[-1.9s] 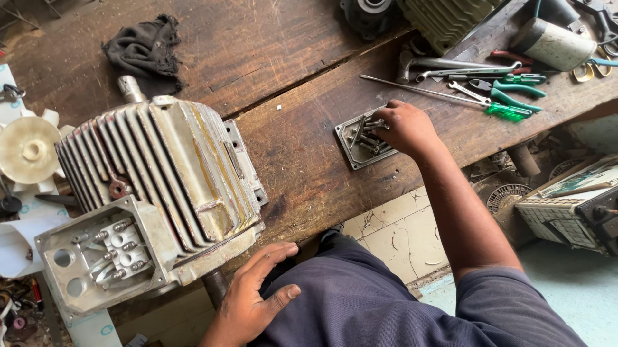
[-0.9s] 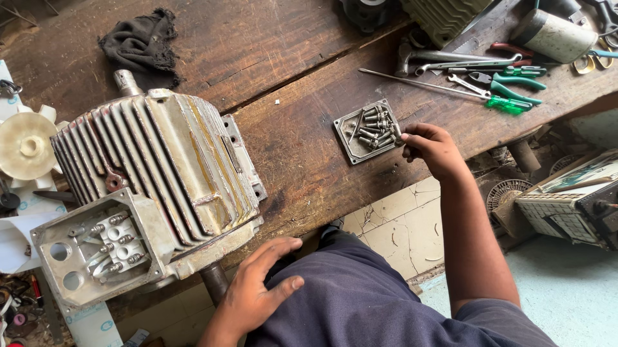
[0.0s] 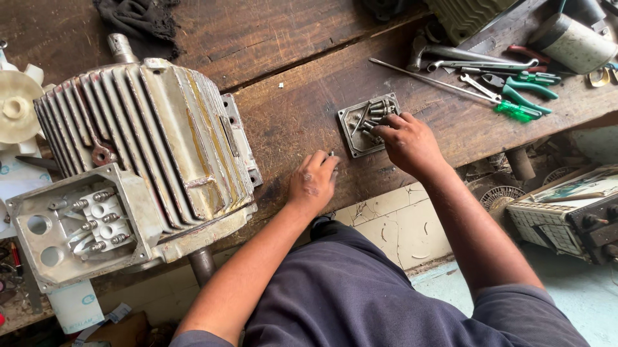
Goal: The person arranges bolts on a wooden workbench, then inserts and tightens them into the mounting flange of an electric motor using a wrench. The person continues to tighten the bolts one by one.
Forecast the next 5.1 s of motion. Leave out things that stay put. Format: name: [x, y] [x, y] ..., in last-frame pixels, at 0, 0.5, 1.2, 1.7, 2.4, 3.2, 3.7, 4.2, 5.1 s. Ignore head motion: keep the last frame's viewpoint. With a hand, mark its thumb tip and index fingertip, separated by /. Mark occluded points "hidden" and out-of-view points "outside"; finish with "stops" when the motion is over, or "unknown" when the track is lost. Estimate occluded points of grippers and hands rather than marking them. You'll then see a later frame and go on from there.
steel bolt: [330, 156] [320, 170] [319, 168] stops
left hand: [334, 175]/[336, 161] [324, 173]/[319, 164] [322, 173]/[319, 162] [327, 174]/[319, 161] [323, 182]/[314, 166] [324, 178]/[313, 161] [327, 174]/[315, 159] stops
right hand: [390, 136]/[377, 131] [346, 168]/[340, 164] [334, 170]/[332, 161] [380, 139]/[375, 135] [376, 144]/[370, 135] [343, 164]/[336, 154] [345, 161]/[340, 151] [398, 103]/[383, 99] [404, 104]/[395, 103]

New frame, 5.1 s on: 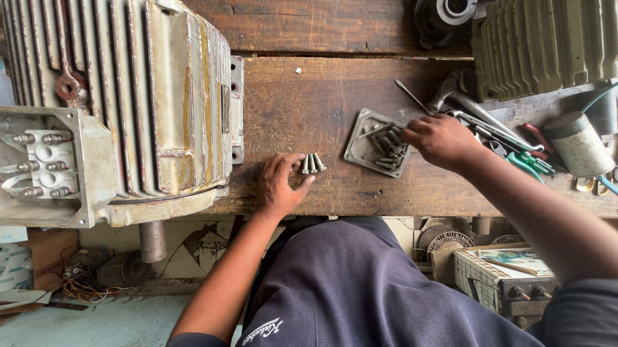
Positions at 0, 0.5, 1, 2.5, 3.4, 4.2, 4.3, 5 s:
square metal cover tray: [379, 143] [393, 137] stops
steel bolt: [397, 131] [405, 171] [326, 159] stops
steel bolt: hidden hidden hidden hidden [360, 163] [338, 159] stops
left hand: [312, 177]/[301, 156] [308, 177]/[302, 157] [308, 177]/[301, 165] [308, 178]/[304, 163] [290, 180]/[283, 170] stops
right hand: [410, 138]/[402, 133] [395, 167]/[396, 159] [334, 172]/[333, 159] [334, 181]/[331, 162] [367, 176]/[368, 172] [345, 172]/[344, 163] [344, 171]/[343, 163] [402, 165]/[396, 162]

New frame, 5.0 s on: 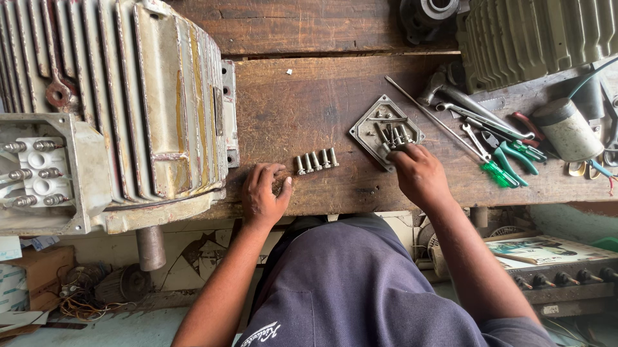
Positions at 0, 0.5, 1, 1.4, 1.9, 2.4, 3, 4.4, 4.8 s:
steel bolt: [387, 148] [343, 154] stops
steel bolt: hidden hidden hidden hidden hidden [407, 130] [430, 149] [350, 154] [349, 154]
left hand: [287, 178]/[281, 167] [286, 178]/[280, 169] [288, 178]/[281, 169] [288, 179]/[282, 169] [288, 179]/[281, 170] [350, 173]/[345, 160] [390, 142]/[394, 139] [292, 178]/[288, 168] [293, 178]/[288, 170]
right hand: [397, 159]/[391, 157] [347, 168]/[346, 159] [349, 166]/[347, 158] [348, 167]/[349, 158] [403, 151]/[408, 137] [413, 140]/[412, 134] [435, 163]/[435, 156] [356, 168]/[355, 158] [355, 168]/[354, 159]

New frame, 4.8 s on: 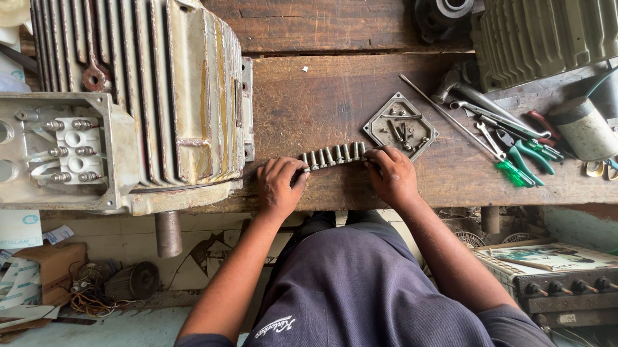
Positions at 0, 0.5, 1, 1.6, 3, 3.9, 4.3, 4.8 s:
steel bolt: [305, 162] [305, 162] [306, 163] [301, 170] [90, 224] [98, 214] [89, 216] [98, 217]
left hand: [306, 174]/[302, 165] [307, 175]/[298, 162] [307, 177]/[301, 157] [303, 179]/[297, 174] [141, 213]/[31, 147] [112, 209]/[39, 112] [108, 210]/[43, 117] [100, 210]/[2, 116]
right hand: [368, 164]/[368, 156] [368, 166]/[372, 152] [372, 172]/[376, 147] [387, 203]/[388, 185] [136, 236]/[114, 230] [146, 221]/[135, 217] [134, 220]/[128, 218] [134, 219]/[130, 214]

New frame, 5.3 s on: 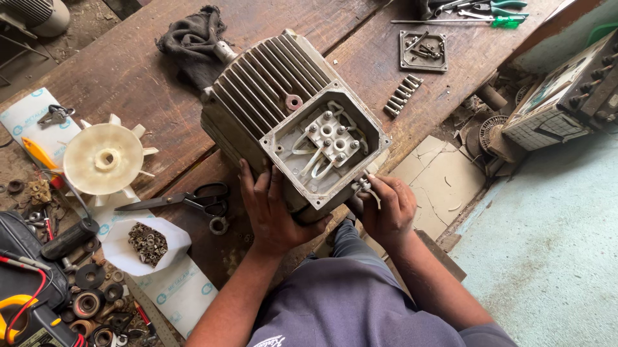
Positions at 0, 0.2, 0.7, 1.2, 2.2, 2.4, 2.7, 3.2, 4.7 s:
left hand: [333, 216]/[275, 167] [333, 216]/[275, 170] [332, 217]/[275, 171] [330, 219]/[275, 171] [335, 212]/[275, 172] [334, 215]/[274, 171] [338, 214]/[278, 171] [334, 212]/[278, 174] [319, 215]/[267, 185]
right hand: [362, 188]/[371, 178] [365, 185]/[374, 182] [361, 190]/[373, 186] [362, 188]/[368, 184] [367, 185]/[366, 189] [375, 190]/[379, 184] [434, 226]/[466, 175] [423, 194]/[435, 131] [362, 196]/[372, 181]

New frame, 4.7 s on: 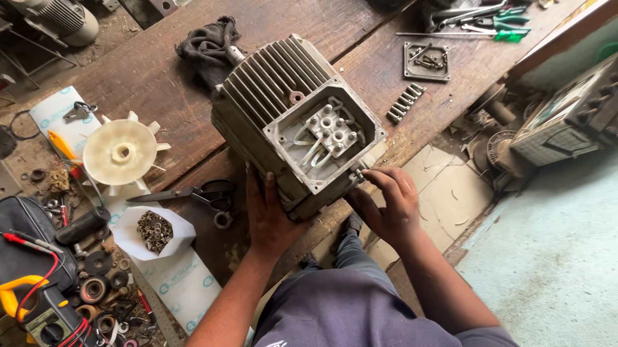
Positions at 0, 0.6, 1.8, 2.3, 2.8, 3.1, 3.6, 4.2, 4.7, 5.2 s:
left hand: [319, 210]/[269, 175] [315, 219]/[270, 175] [315, 215]/[269, 176] [316, 215]/[270, 176] [316, 216]/[268, 176] [315, 218]/[269, 178] [317, 217]/[269, 176] [303, 217]/[274, 186] [298, 216]/[280, 193] [297, 220]/[300, 233]
right hand: [360, 190]/[369, 175] [369, 177]/[368, 183] [361, 179]/[372, 175] [372, 184]/[366, 189] [377, 176]/[369, 191] [375, 177]/[367, 194] [357, 184]/[370, 178] stops

